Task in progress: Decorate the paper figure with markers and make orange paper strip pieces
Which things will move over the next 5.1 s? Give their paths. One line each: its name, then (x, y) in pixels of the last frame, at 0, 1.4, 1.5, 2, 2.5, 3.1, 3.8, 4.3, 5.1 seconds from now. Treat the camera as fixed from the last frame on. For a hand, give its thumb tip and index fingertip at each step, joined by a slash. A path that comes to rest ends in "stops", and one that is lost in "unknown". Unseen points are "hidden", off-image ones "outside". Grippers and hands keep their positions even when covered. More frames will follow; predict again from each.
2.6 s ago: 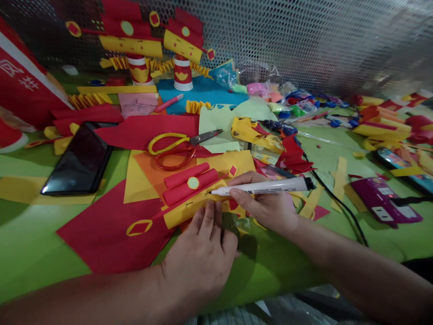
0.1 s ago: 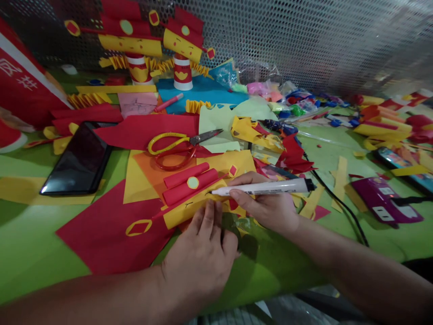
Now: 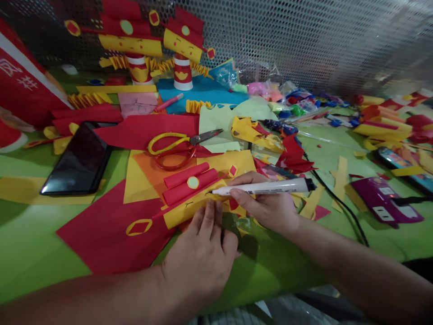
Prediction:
white marker with black cap: (261, 188) (263, 189) (265, 188) (272, 166) (258, 164) (272, 160) (318, 174) (298, 194) (287, 205)
yellow paper figure head with red hat: (192, 193) (192, 194) (191, 193) (201, 195) (202, 195) (207, 178) (210, 182) stops
left hand: (238, 246)/(222, 237) (237, 246)/(220, 238) (237, 246)/(221, 238) (260, 292)/(241, 259) (254, 283)/(235, 258) (237, 242)/(220, 232) (240, 219)/(221, 223) (241, 224)/(221, 224) (243, 239)/(217, 240)
right hand: (229, 189)/(232, 191) (228, 191)/(232, 191) (232, 190)/(235, 188) (261, 163)/(252, 169) (250, 163)/(244, 168) (261, 157)/(254, 160) (295, 177)/(282, 179) (267, 208)/(260, 205) (254, 234)/(246, 220)

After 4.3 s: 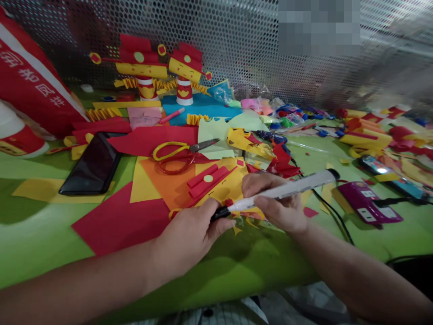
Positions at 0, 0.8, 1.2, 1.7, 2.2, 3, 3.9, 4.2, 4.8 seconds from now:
white marker with black cap: (279, 191) (268, 199) (258, 156) (195, 150) (198, 161) stops
red marker: (172, 116) (172, 116) (172, 116) (172, 116) (172, 116) (172, 116) (171, 112) (177, 87) (276, 174)
left hand: (232, 218)/(216, 221) (232, 226)/(213, 233) (214, 181)/(200, 186) (179, 161)/(170, 165) (184, 167)/(173, 173) (178, 161)/(169, 169) (176, 119)/(165, 122) (171, 100)/(165, 101) (237, 166)/(243, 159)
right hand: (252, 201)/(247, 200) (239, 219)/(235, 211) (307, 174)/(263, 168) (261, 159)/(253, 158) (255, 167)/(247, 168) (268, 154)/(258, 157) (257, 159)/(247, 161) (258, 156)/(248, 151) (254, 177)/(243, 177)

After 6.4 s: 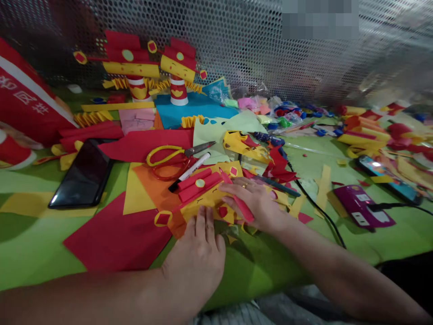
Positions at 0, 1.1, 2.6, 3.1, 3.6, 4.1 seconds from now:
red marker: (237, 198) (245, 208) stops
right hand: (226, 200)/(216, 191) (227, 203)/(234, 213) (225, 203)/(232, 212) stops

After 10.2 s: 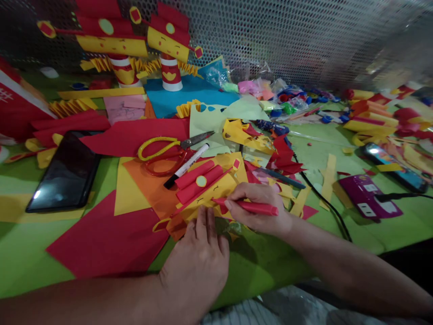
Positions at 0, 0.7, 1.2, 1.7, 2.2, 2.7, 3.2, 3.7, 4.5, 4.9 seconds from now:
red marker: (246, 206) (248, 205) (248, 206) (246, 206) (248, 205) (258, 198) (255, 200) (249, 202) stops
left hand: (215, 243)/(212, 239) (216, 243)/(213, 239) (215, 244)/(211, 242) (215, 244)/(210, 245) (216, 243)/(214, 235) (219, 243)/(216, 232) (224, 246)/(216, 235) (220, 245)/(215, 236) stops
right hand: (226, 200)/(233, 209) (228, 199)/(234, 208) (228, 201)/(235, 210) (227, 200)/(234, 208) (227, 198)/(234, 207) (236, 193)/(243, 200) (234, 194)/(241, 201) (230, 197)/(233, 204) (226, 198)/(232, 205) (226, 199)/(233, 207)

